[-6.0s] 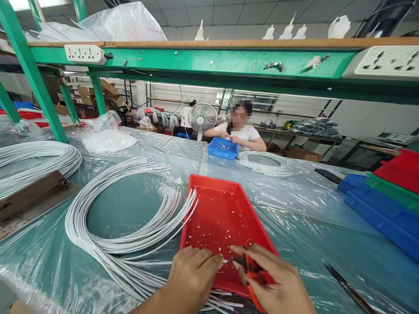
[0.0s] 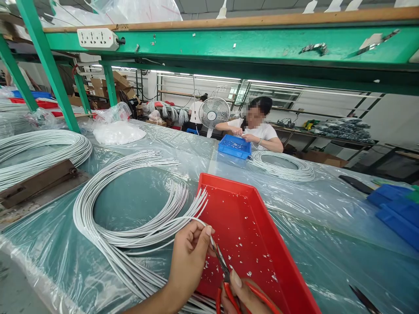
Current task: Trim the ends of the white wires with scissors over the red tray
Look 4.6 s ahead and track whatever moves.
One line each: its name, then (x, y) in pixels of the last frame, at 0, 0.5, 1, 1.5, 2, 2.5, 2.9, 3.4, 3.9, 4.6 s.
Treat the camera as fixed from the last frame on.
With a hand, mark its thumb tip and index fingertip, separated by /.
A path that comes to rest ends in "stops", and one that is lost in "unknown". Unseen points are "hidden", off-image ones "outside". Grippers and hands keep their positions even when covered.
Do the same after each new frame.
red-handled scissors: hidden hidden hidden (237, 263) (237, 262) (242, 253) (242, 246) (239, 246) (248, 259) (241, 257)
white wire: (191, 218) (192, 218) (192, 219) (192, 222) (193, 223) (194, 223) (195, 224) (196, 223) (196, 229) (193, 237)
left hand: (213, 224)/(214, 240) (212, 222)/(212, 239) (213, 226)/(214, 240) (213, 229)/(212, 247) (215, 229)/(214, 248) (212, 226)/(222, 241) (211, 227)/(222, 242) (212, 226)/(222, 238) (216, 228)/(208, 247) (219, 237)/(221, 254)

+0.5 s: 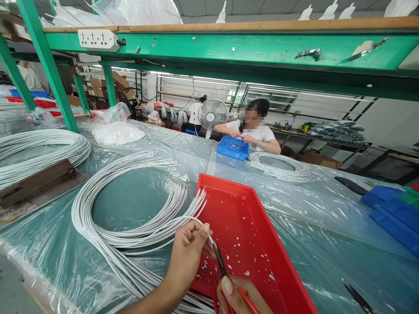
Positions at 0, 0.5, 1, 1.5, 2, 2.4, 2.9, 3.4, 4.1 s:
red-handled scissors: hidden hidden (235, 263) (235, 261) (241, 252) (240, 245) (238, 246) (247, 258) (239, 256)
white wire: (191, 218) (192, 219) (191, 222) (192, 223) (193, 223) (195, 223) (195, 223) (195, 229) (193, 236)
left hand: (211, 221)/(211, 238) (212, 225)/(213, 240) (212, 229)/(211, 247) (214, 228)/(213, 248) (211, 226)/(221, 240) (211, 226)/(221, 242) (211, 225)/(221, 238) (215, 228)/(207, 246) (218, 236)/(219, 253)

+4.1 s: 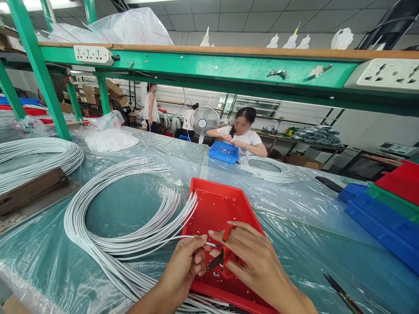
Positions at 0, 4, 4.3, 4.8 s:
red-handled scissors: (225, 250) (225, 263) (225, 261) (229, 255)
white wire: (185, 236) (184, 216) stops
left hand: (207, 234)/(209, 250) (201, 228)/(200, 233) (203, 228)/(202, 232) (203, 229)/(204, 232)
right hand: (229, 250)/(210, 244) (221, 263)/(213, 283) (222, 261)/(211, 280) (224, 250)/(217, 273)

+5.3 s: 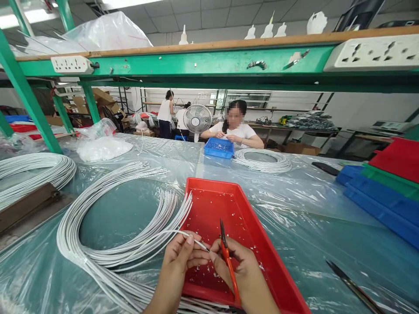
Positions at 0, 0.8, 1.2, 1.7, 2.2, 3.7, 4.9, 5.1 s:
red-handled scissors: (227, 256) (219, 264) (219, 266) (218, 272) (218, 273) (224, 260) stops
white wire: (174, 231) (176, 243) (175, 244) (175, 241) stops
left hand: (195, 235)/(199, 240) (200, 243)/(206, 247) (200, 244)/(203, 249) (200, 241)/(201, 251) (200, 242)/(201, 253) (198, 236)/(201, 240) stops
right hand: (211, 254)/(213, 259) (216, 257)/(213, 256) (217, 261)/(213, 259) (218, 265)/(214, 268) (217, 266)/(213, 269) (220, 255)/(217, 254) stops

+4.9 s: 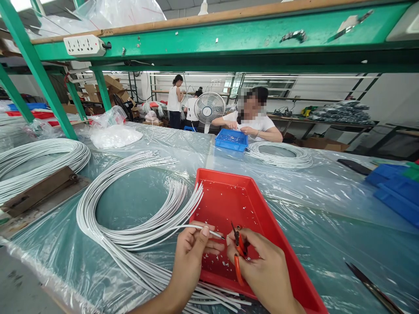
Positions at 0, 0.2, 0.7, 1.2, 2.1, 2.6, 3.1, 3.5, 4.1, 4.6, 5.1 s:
red-handled scissors: (238, 249) (238, 250) (238, 250) (239, 248) (245, 251) (240, 243) (229, 247) (223, 253) (223, 254) (222, 255) (240, 241)
white wire: (188, 226) (188, 226) (187, 226) (188, 224) (195, 226) (191, 207) (184, 204) (181, 201) (182, 202) (181, 202) (189, 217)
left hand: (209, 225)/(212, 230) (210, 226)/(212, 229) (210, 226)/(213, 229) (211, 224)/(214, 228) (215, 231)/(217, 226) (210, 210)/(211, 214) (200, 209)/(207, 219) (198, 208)/(204, 217) (199, 208)/(205, 216) (201, 209)/(207, 217) (208, 219)/(213, 223)
right hand: (232, 244)/(231, 242) (233, 243)/(231, 241) (233, 244)/(231, 243) (232, 240)/(231, 240) (234, 235)/(236, 248) (225, 232)/(227, 239) (231, 234)/(221, 266) (225, 243)/(220, 278) (224, 241)/(224, 279) (223, 245)/(222, 281) (216, 239)/(222, 242)

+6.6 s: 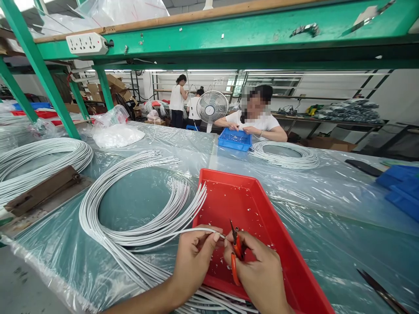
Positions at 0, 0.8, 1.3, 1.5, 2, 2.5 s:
red-handled scissors: (236, 249) (233, 257) (226, 261) (223, 262) (240, 262) (241, 256)
white wire: (195, 229) (182, 204) (184, 204) (184, 204) (193, 219) (196, 226)
left hand: (219, 233)/(227, 234) (200, 213)/(206, 223) (200, 212)/(206, 223) (201, 211)/(207, 224) (216, 226)/(220, 237) (221, 232)/(229, 243)
right hand: (231, 249)/(235, 255) (220, 261)/(222, 276) unknown

